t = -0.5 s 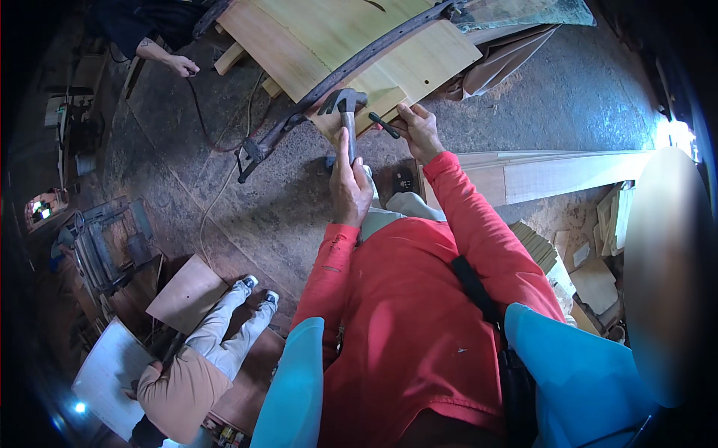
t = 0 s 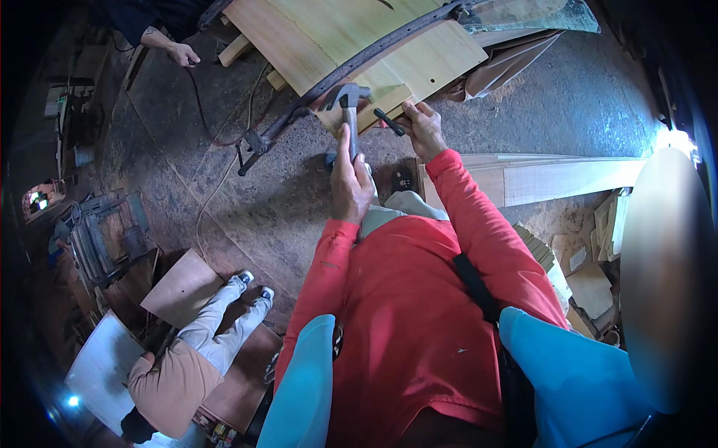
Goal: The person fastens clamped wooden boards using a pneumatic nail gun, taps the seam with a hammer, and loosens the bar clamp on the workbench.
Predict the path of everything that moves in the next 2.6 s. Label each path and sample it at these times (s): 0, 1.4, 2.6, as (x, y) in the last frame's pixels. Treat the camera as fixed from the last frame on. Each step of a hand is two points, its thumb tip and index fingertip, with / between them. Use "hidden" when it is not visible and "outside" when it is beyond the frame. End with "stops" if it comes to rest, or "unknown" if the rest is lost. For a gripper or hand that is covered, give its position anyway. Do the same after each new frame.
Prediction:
claw hammer: (350, 115) (353, 114) (329, 109)
left hand: (360, 158)/(344, 127) (358, 152)/(347, 120) (340, 150)/(324, 121)

